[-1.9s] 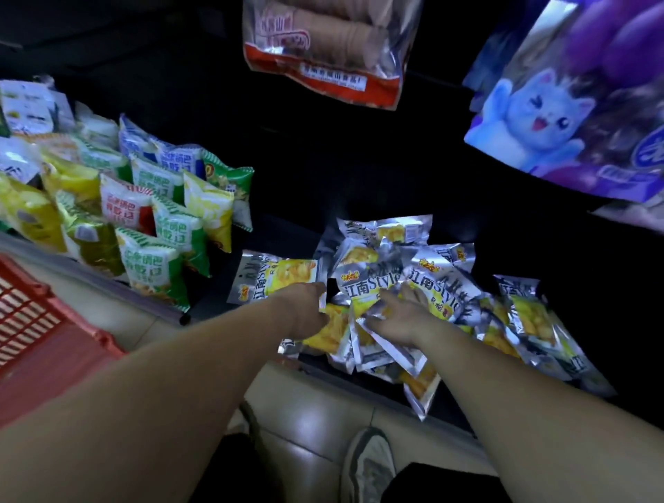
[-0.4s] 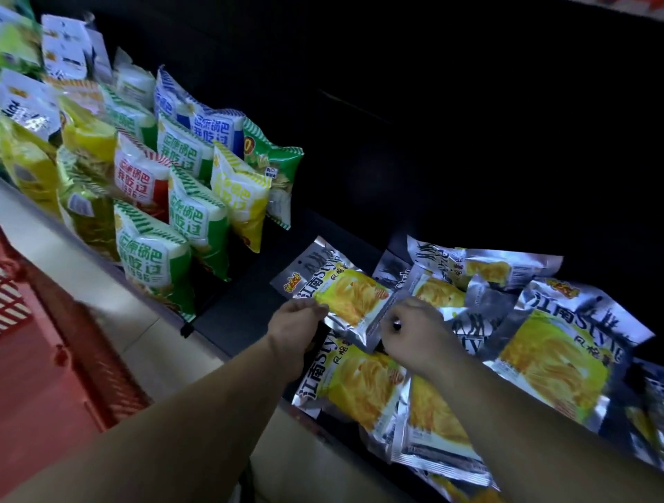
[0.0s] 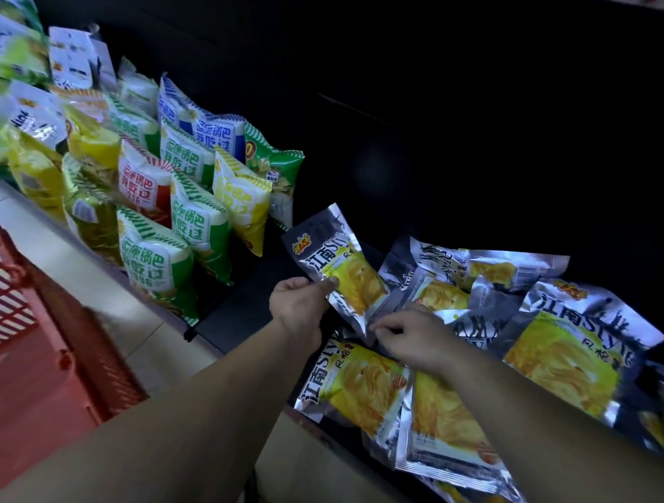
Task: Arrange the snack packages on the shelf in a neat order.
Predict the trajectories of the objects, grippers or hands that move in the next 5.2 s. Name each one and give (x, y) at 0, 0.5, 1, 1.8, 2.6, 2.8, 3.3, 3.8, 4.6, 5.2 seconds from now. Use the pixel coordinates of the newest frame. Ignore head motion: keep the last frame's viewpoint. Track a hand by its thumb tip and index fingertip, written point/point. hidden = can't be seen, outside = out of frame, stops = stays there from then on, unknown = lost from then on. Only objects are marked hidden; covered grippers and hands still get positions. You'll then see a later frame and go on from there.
silver and yellow chip packet: (338, 270) (335, 274) (369, 262) (343, 252) hidden hidden hidden hidden hidden hidden
silver and yellow chip packet: (355, 386) (355, 386) (367, 382) (299, 331) (311, 275) (322, 272) (336, 271) (351, 244) (323, 262) (304, 291)
left hand: (341, 282)/(315, 282) (303, 276)/(301, 263) (343, 385)/(329, 383) (271, 290)/(273, 260) (291, 215)/(287, 212) (309, 214)/(278, 182) (309, 231)/(292, 249) (302, 270)/(307, 276) (313, 227)/(301, 219) (307, 265)/(287, 257)
right hand: (380, 329)/(372, 336) (346, 253)/(369, 242) (392, 245)/(404, 250) (355, 244)/(361, 234) (355, 260)/(355, 262) (349, 232)/(350, 231) (355, 221)/(361, 237) (350, 228)/(398, 208) (341, 244)/(351, 211) (342, 246)/(342, 206)

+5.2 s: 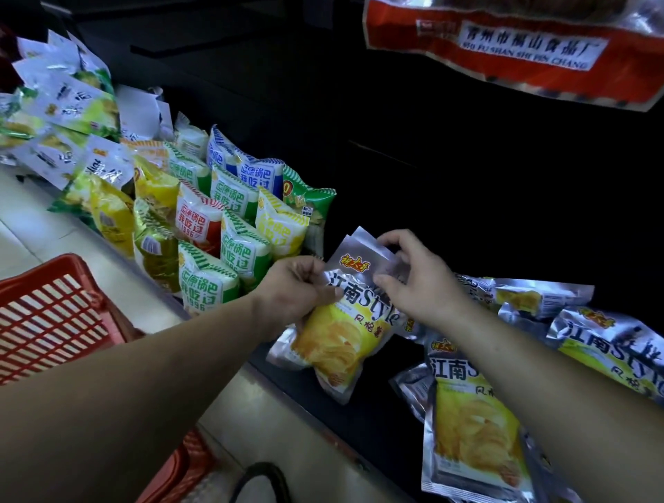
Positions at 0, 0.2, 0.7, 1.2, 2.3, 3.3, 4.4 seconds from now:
silver and yellow chip packet: (342, 316) (348, 301) (367, 254) (374, 252) (380, 253) stops
silver and yellow chip packet: (474, 420) (474, 420) (474, 420) (474, 420) (472, 414) (439, 400) hidden
silver and yellow chip packet: (610, 355) (610, 355) (610, 355) (610, 355) (595, 382) (481, 348) hidden
silver and yellow chip packet: hidden hidden hidden hidden hidden (563, 423) (519, 398)
left hand: (344, 292)/(327, 285) (328, 279)/(312, 265) (362, 295)/(355, 268) (362, 309)/(350, 273) (481, 401)/(447, 377) (461, 328)/(445, 318) (483, 334)/(470, 347)
right hand: (375, 275)/(376, 240) (381, 270)/(368, 238) (390, 223)/(369, 205) (395, 278)/(394, 269) (559, 388)/(572, 341) (561, 420)/(574, 378) (531, 375)/(552, 338)

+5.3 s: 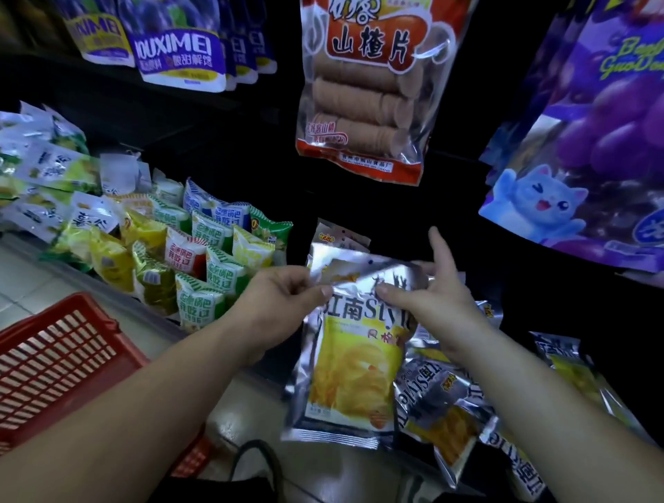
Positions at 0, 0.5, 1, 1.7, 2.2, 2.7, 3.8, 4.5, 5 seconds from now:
silver and yellow chip packet: (353, 351) (372, 339) (364, 339) (315, 330) (314, 293) (312, 292) (298, 306) (297, 305) (302, 311)
silver chip packet with barcode: (436, 384) (436, 384) (436, 384) (436, 384) (436, 384) (436, 384) (436, 384) (436, 384) (390, 350)
left hand: (332, 287)/(319, 305) (362, 348)/(329, 335) (340, 333)/(335, 332) (276, 335)/(273, 339) (287, 303)/(281, 292) (316, 329)/(309, 299) (304, 331)/(297, 304) (305, 331)/(303, 302) (394, 381)/(372, 337)
right hand: (378, 286)/(423, 227) (380, 272)/(396, 281) (403, 284)/(407, 273) (337, 299)/(327, 269) (319, 288)/(310, 246) (328, 275)/(333, 252) (308, 313)/(321, 282) (361, 312)/(356, 300) (406, 371)/(409, 321)

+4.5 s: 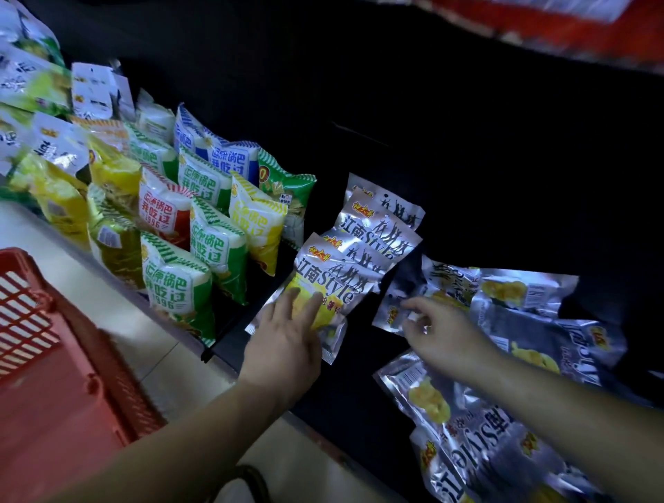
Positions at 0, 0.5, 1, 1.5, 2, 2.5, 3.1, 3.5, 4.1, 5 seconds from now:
silver and yellow chip packet: (501, 288) (501, 288) (501, 288) (501, 288) (501, 288) (501, 288) (503, 329) (474, 282) (515, 279) (481, 327)
silver and yellow chip packet: (448, 326) (448, 326) (448, 326) (448, 326) (507, 375) (550, 425) (615, 495) stops
silver and yellow chip packet: hidden (399, 314) (399, 314) (399, 314) (399, 314) (475, 364) (503, 380) stops
silver chip packet with barcode: (446, 415) (426, 397) (474, 423) (477, 441) (517, 439) (536, 456) (561, 479) stops
silver chip packet with barcode: (545, 347) (553, 353) (656, 398) outside outside stops
left hand: (320, 338)/(320, 294) (449, 432)/(415, 353) (518, 446)/(478, 383) (457, 416)/(460, 414) (507, 422)/(473, 358) (473, 397)/(464, 402) (473, 306)/(481, 308) (474, 268)/(494, 228) (558, 341)/(506, 291) (471, 300)/(473, 312)
right hand: (406, 319)/(399, 300) (471, 420)/(479, 341) (569, 455)/(582, 381) (519, 481)/(515, 381) (604, 485)/(557, 394) (534, 444)/(519, 396) (551, 366)/(566, 343) (508, 329)/(514, 310) (563, 327)/(594, 294) (535, 312)/(554, 276)

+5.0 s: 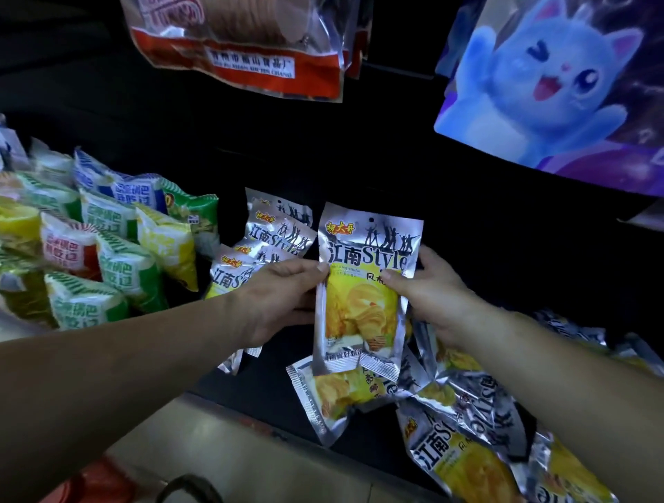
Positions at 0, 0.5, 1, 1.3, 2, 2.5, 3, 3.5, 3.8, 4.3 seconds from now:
silver and yellow chip packet: (365, 292) (388, 308) (416, 301) (402, 296) (377, 254) hidden hidden hidden hidden hidden
silver and yellow chip packet: (342, 392) (342, 392) (367, 382) (340, 367) (334, 289) (337, 316) (326, 323) (295, 324) (298, 296) (324, 268)
left hand: (329, 269)/(335, 277) (332, 298)/(335, 306) (351, 407)/(364, 351) (332, 379)/(335, 333) (347, 305)/(338, 261) (320, 283)/(317, 284) (316, 305)/(307, 300) (298, 286)/(282, 285) (288, 275)/(276, 266) (324, 314)/(315, 279)
right hand: (378, 268)/(393, 240) (394, 290)/(392, 265) (419, 291)/(417, 265) (407, 281)/(406, 255) (360, 259)/(357, 227) (374, 286)/(359, 264) (359, 284)/(356, 256) (331, 294)/(316, 267) (337, 275)/(311, 265) (355, 240)/(335, 228)

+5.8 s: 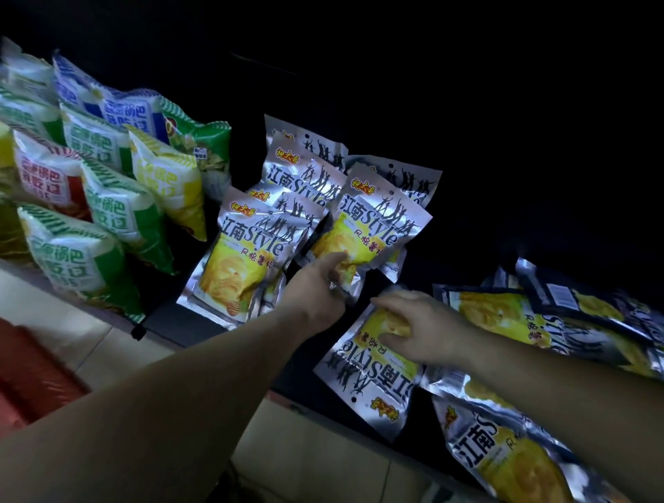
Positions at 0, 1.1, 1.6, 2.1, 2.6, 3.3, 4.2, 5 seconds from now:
silver and yellow chip packet: (399, 178) (399, 178) (399, 178) (399, 178) (412, 170) stops
silver and yellow chip packet: (361, 230) (380, 202) (387, 194) (379, 186) (381, 175) (381, 175) hidden hidden
silver and yellow chip packet: (376, 363) (356, 282) (346, 249) (344, 247) (349, 244) (354, 253) (373, 233) (365, 236)
left hand: (332, 290)/(346, 252) (321, 241)/(299, 200) (343, 303)/(342, 259) (332, 302)/(345, 257) (341, 305)/(351, 256) (332, 284)/(319, 271) (323, 264)/(329, 264) (346, 292)/(335, 250)
right hand: (378, 334)/(370, 293) (378, 262)/(382, 262) (396, 245)/(396, 235) (417, 223)/(411, 220) (413, 218)/(426, 173) (360, 264)/(369, 244) (364, 269)/(379, 242) (369, 274)/(359, 244)

